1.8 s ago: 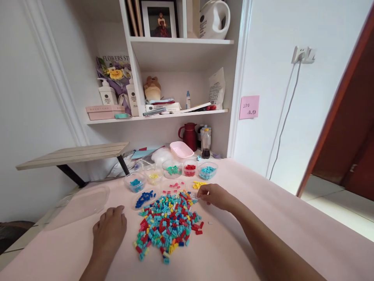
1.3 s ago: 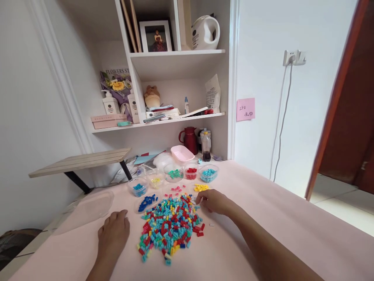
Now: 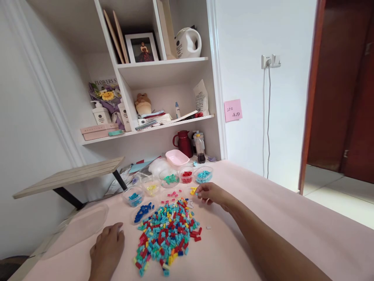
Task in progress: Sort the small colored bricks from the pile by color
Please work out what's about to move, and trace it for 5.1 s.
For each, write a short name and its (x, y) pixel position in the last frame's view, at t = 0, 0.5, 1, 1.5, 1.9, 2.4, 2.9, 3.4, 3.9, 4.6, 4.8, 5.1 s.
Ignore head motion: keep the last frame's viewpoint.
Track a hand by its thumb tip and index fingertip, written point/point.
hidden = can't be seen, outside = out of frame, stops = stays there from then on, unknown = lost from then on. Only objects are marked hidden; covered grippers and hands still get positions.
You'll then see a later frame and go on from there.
small light blue brick: (196, 194) (209, 178) hidden hidden hidden hidden hidden hidden hidden hidden hidden hidden
small light blue brick: hidden hidden hidden hidden hidden hidden hidden (193, 212) (192, 203) (214, 181) (214, 173) hidden
right hand: (199, 197)/(197, 196) (209, 177)/(209, 176) (205, 160)/(206, 157) (211, 227)/(209, 224) (207, 229)/(206, 224) (198, 218)/(192, 212) (199, 219)/(193, 215) (199, 218)/(193, 216) (196, 208)/(194, 204) (214, 179)/(215, 181) (213, 173)/(214, 173) (207, 168)/(207, 165)

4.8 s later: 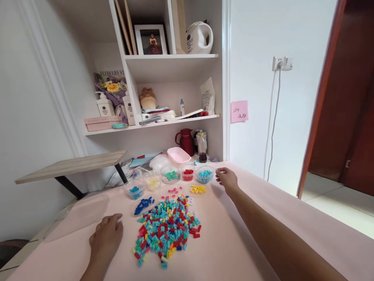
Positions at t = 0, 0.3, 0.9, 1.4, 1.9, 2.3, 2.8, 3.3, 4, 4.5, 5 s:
right hand: (215, 172)/(216, 172) (210, 167)/(210, 164) (200, 218)/(195, 215) (204, 225)/(196, 219) (200, 217)/(197, 218) (208, 227)/(204, 221) (207, 223)/(201, 220) (203, 228)/(198, 221) (203, 222)/(199, 220) (203, 223)/(198, 219) (200, 220)/(198, 218)

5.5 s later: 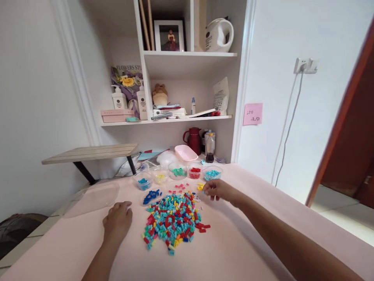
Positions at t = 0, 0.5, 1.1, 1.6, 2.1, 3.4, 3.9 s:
right hand: (205, 192)/(204, 192) (215, 163)/(214, 163) (209, 234)/(199, 218) (208, 212)/(203, 212) (207, 206)/(201, 208) (217, 225)/(209, 217) (212, 209)/(209, 207)

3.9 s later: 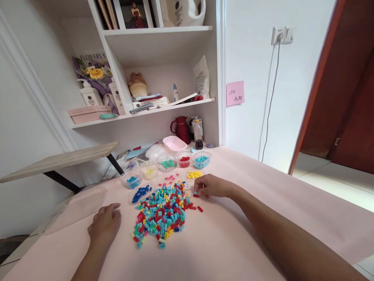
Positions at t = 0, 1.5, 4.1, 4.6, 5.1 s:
left hand: (115, 210)/(118, 207) (100, 212)/(103, 206) unknown
right hand: (201, 196)/(198, 195) (199, 198)/(199, 198) (189, 180)/(189, 186) (193, 198)/(185, 201) (198, 200)/(187, 199)

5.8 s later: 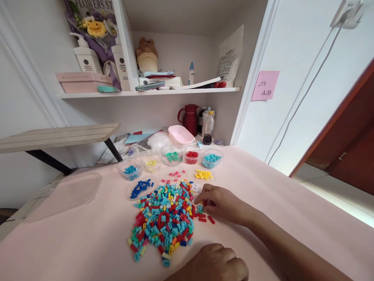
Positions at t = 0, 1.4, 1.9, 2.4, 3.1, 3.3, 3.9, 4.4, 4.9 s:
small light blue brick: (199, 208) (199, 191) hidden hidden hidden hidden hidden hidden hidden
right hand: (209, 209)/(197, 206) (205, 193)/(201, 191) (216, 152)/(214, 150) (205, 198)/(197, 198) (210, 209)/(197, 207) (210, 209)/(196, 208) (212, 210)/(205, 209) (210, 210)/(202, 209) (207, 212)/(201, 209)

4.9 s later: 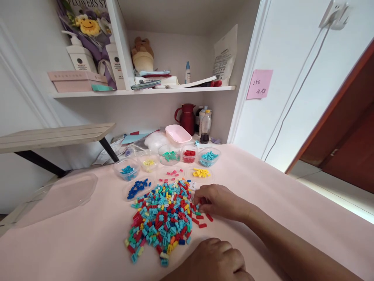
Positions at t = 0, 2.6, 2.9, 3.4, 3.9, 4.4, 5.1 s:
right hand: (205, 210)/(199, 207) (205, 170)/(204, 176) (203, 171)/(201, 177) (208, 169)/(205, 175) (199, 182)/(195, 186) (189, 206)/(181, 208) (176, 248)/(168, 248)

